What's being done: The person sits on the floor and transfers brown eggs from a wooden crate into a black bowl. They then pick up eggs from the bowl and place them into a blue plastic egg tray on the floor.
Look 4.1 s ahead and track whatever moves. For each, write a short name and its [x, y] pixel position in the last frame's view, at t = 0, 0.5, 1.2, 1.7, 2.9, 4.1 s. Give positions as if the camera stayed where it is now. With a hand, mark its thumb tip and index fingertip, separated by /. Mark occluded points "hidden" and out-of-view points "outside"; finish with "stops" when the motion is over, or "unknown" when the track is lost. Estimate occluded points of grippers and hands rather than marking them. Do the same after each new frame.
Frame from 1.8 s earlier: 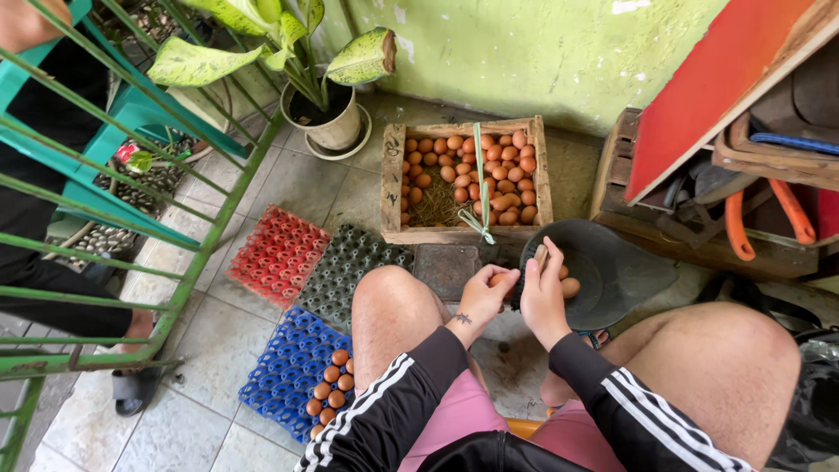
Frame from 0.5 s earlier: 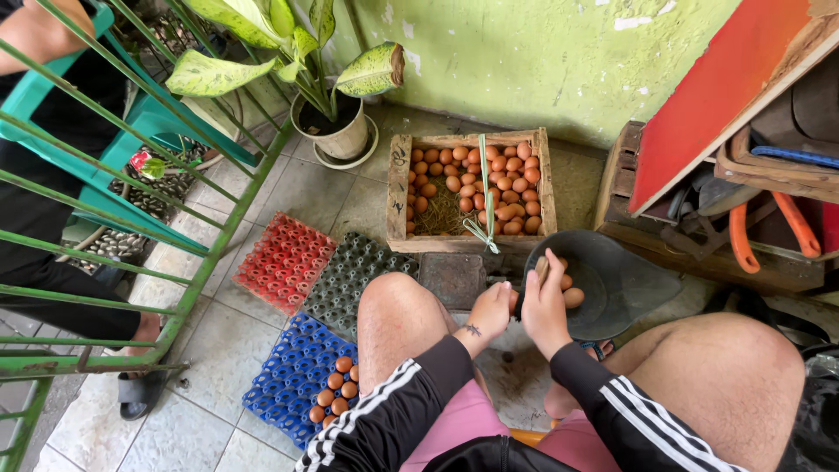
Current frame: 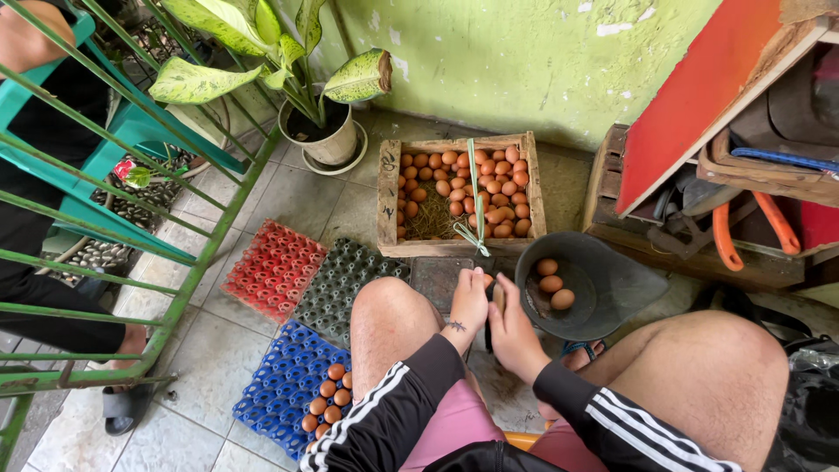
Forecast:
wooden scrub brush with black bristles: [496, 307] [521, 281] [517, 285] [502, 299] [501, 304] [524, 280]
left hand: [477, 270]/[486, 280] [500, 283]/[506, 302] [497, 284]/[500, 305] [485, 275]/[490, 288] [483, 273]/[489, 281] [503, 285]/[502, 302]
right hand: [492, 301]/[498, 269] [521, 277]/[532, 251] [513, 285]/[525, 263] [501, 289]/[507, 263] [499, 305]/[506, 277] [522, 276]/[534, 252]

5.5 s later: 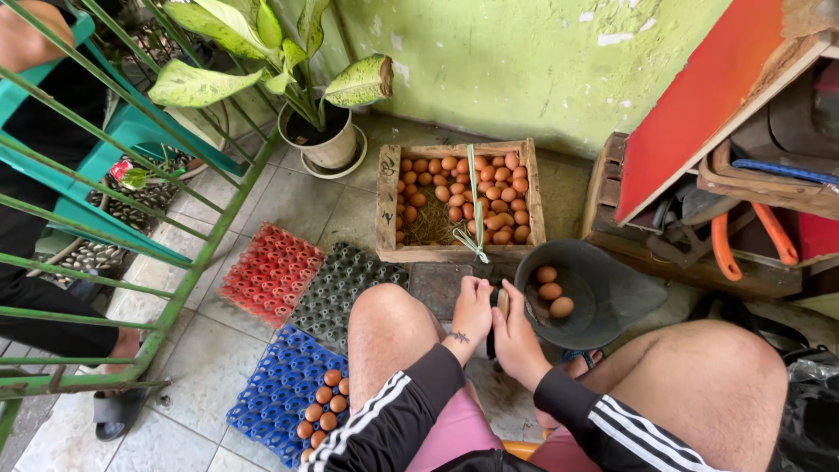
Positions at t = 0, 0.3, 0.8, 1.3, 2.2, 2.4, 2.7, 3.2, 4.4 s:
wooden scrub brush with black bristles: [499, 309] [503, 315] [529, 290] [508, 306] [512, 301] [499, 316] [502, 315] [525, 292] [527, 293]
left hand: [484, 281]/[487, 287] [487, 284]/[493, 294] [507, 297]/[507, 317] [493, 286]/[496, 300] [494, 288]/[496, 301] [478, 280]/[491, 292] [480, 280]/[492, 288] [506, 293]/[506, 310] [506, 294]/[507, 313]
right hand: [497, 305]/[503, 275] [499, 311]/[507, 282] [527, 287]/[539, 265] [509, 294]/[515, 270] [510, 290]/[516, 266] [497, 309]/[501, 280] [499, 308]/[504, 279] [524, 285]/[534, 263] [526, 287]/[538, 263]

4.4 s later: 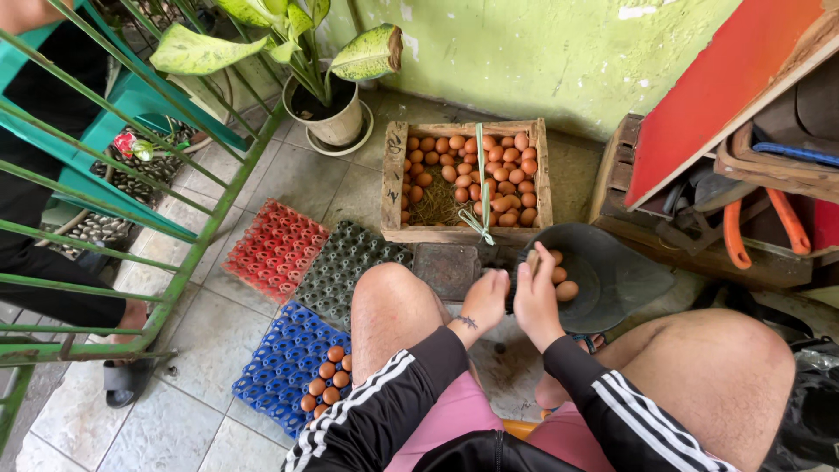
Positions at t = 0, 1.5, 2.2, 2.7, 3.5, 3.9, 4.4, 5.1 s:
wooden scrub brush with black bristles: [527, 269] [512, 279] [530, 268] [502, 288] [525, 269] [506, 286] [527, 267] [522, 273]
left hand: [506, 271]/[506, 289] [493, 265]/[495, 280] [505, 273]/[507, 291] [484, 262]/[494, 270] [503, 275]/[504, 294] [489, 263]/[497, 277] [506, 275]/[504, 293] [498, 272]/[500, 281]
right hand: [526, 263]/[539, 239] [512, 267]/[520, 244] [527, 263]/[539, 241] [500, 282]/[505, 255] [523, 264]/[534, 243] [505, 280]/[514, 253] [526, 261]/[537, 240] [521, 267]/[531, 244]

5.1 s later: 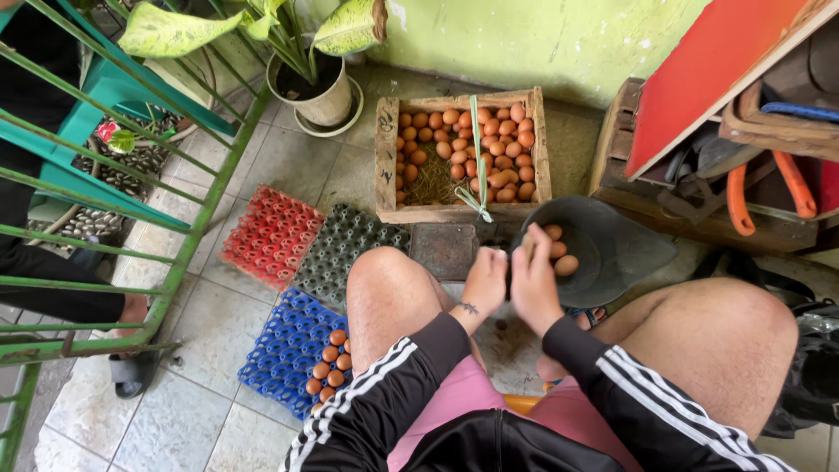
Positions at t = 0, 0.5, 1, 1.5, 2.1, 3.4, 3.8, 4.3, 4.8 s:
wooden scrub brush with black bristles: [523, 252] [508, 262] [507, 263] [523, 249] [511, 256] [595, 253] [689, 233] [654, 228] [651, 231]
left hand: [499, 251]/[501, 260] [485, 241]/[495, 257] [488, 242]/[496, 255] [495, 246]/[499, 265] [490, 242]/[493, 258] [555, 255]/[554, 263] [584, 265]/[574, 254] [581, 284]/[574, 276] [581, 292]/[577, 279]
right hand: [522, 246]/[532, 222] [508, 247]/[515, 224] [507, 258]/[515, 230] [521, 240]/[532, 215] [509, 249]/[515, 223] [606, 244]/[613, 225] [689, 219]/[713, 188] [664, 211]/[670, 188] [666, 209]/[669, 189]

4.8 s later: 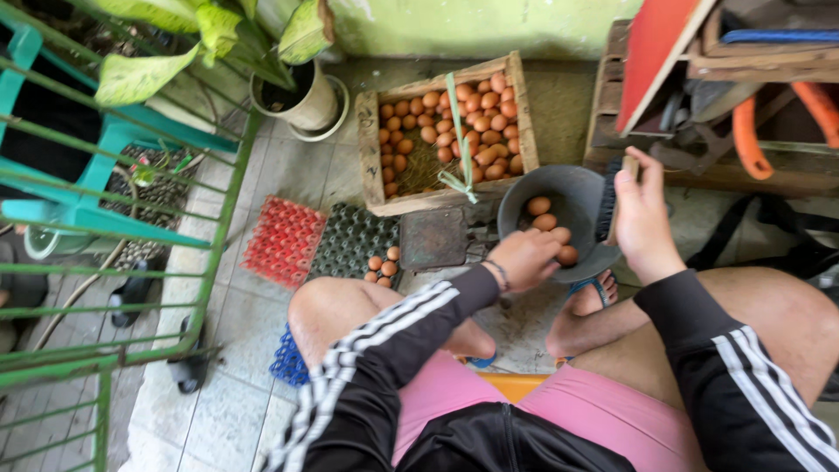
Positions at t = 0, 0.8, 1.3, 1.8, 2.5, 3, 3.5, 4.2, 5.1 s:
wooden scrub brush with black bristles: [616, 197] [585, 206] [564, 205] [549, 199] [548, 203] [559, 205] [562, 215] [542, 220] [550, 213]
left hand: [560, 268]/[555, 255] [461, 298]/[449, 293] [511, 312]/[515, 312] [520, 315]/[527, 309] [440, 227]/[439, 225] [437, 233]/[427, 227] [450, 257]/[439, 251] [455, 257]/[447, 249] [443, 234]/[443, 230]
right hand: [628, 171]/[632, 148] [588, 183]/[592, 163] [564, 186]/[567, 164] [548, 179]/[550, 161] [545, 184]/[551, 162] [551, 183]/[561, 159] [546, 228]/[556, 192] [528, 233]/[539, 201] [534, 225]/[546, 197]

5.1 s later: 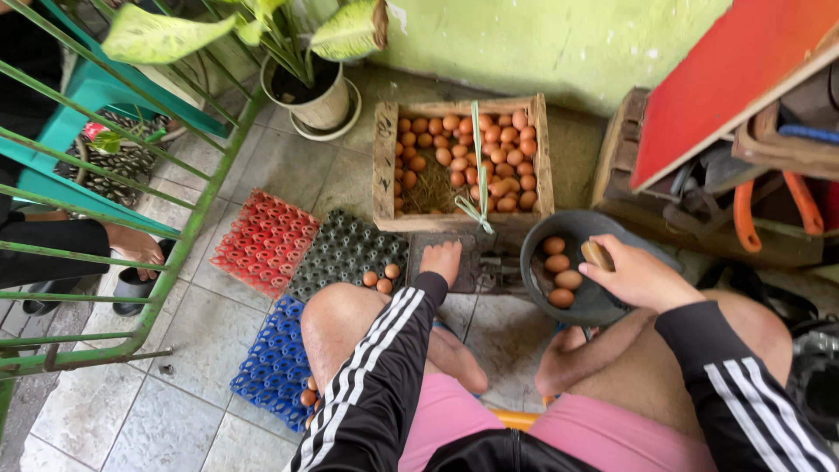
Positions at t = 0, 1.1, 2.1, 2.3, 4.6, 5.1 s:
wooden scrub brush with black bristles: [596, 256] [607, 253] [617, 250] [617, 253] hidden hidden
brown egg: [557, 264] [557, 264] [556, 261] [554, 261] [285, 410] [293, 409]
left hand: [453, 257]/[454, 253] [494, 329]/[494, 328] [552, 265]/[548, 266] [551, 258]/[548, 260] [300, 403]/[284, 403] [309, 407]/[298, 406]
right hand: [583, 265]/[589, 239] [594, 261]/[597, 233] [607, 262]/[610, 231] [608, 265]/[610, 233] unknown

